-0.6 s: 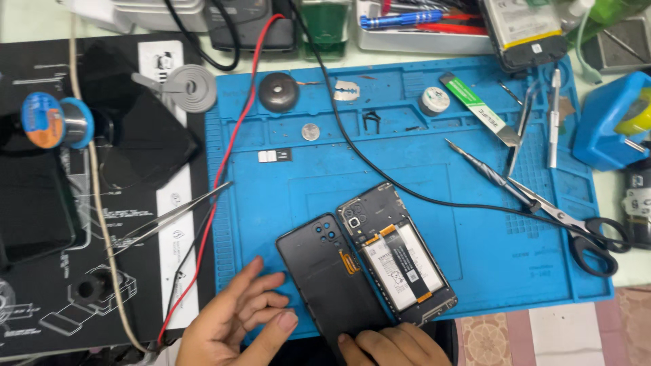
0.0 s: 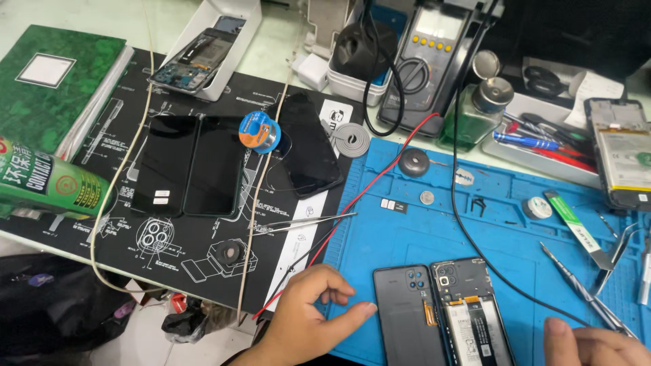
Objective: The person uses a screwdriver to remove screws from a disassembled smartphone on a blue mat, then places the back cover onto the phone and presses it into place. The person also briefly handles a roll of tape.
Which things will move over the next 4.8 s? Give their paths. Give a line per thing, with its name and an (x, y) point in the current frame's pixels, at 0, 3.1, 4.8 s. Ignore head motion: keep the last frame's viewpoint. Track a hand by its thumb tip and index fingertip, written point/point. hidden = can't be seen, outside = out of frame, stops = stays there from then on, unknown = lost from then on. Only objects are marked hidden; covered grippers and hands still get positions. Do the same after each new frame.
left hand: (365, 313)/(345, 302) (438, 303)/(425, 240) (449, 354)/(427, 253)

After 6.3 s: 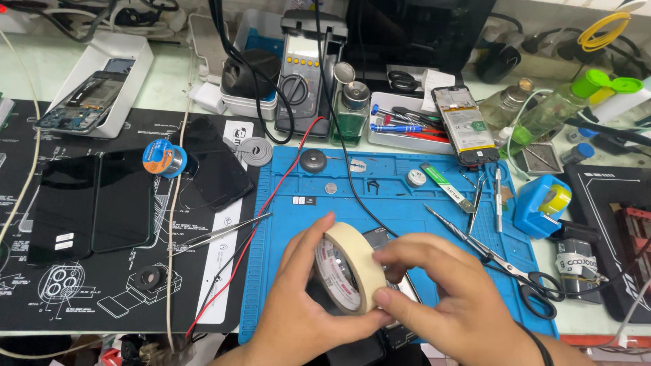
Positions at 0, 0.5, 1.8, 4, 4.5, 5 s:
roll of beige masking tape: (349, 269) (359, 291) (367, 291) hidden hidden hidden
left hand: (381, 324)/(331, 218) (390, 343)/(355, 232) (394, 333)/(374, 257) (271, 289)/(254, 266) outside/(375, 318) outside/(368, 316)
right hand: (384, 301)/(379, 267) (403, 328)/(403, 308) (411, 314)/(420, 287) unknown

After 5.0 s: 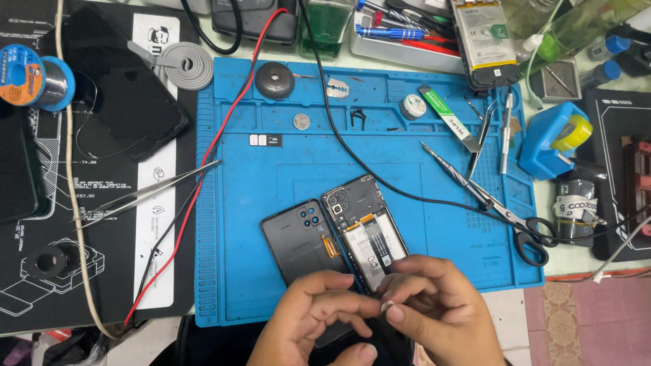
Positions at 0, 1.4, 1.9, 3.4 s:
small piece of masking tape: (388, 306) (385, 235) (370, 225) (399, 230)
left hand: (368, 351)/(348, 280) (333, 301)/(317, 252) (356, 286)/(343, 233) (364, 282)/(352, 234)
right hand: (396, 313)/(402, 265) (392, 237)/(396, 242) (372, 222)/(378, 227) (407, 228)/(411, 231)

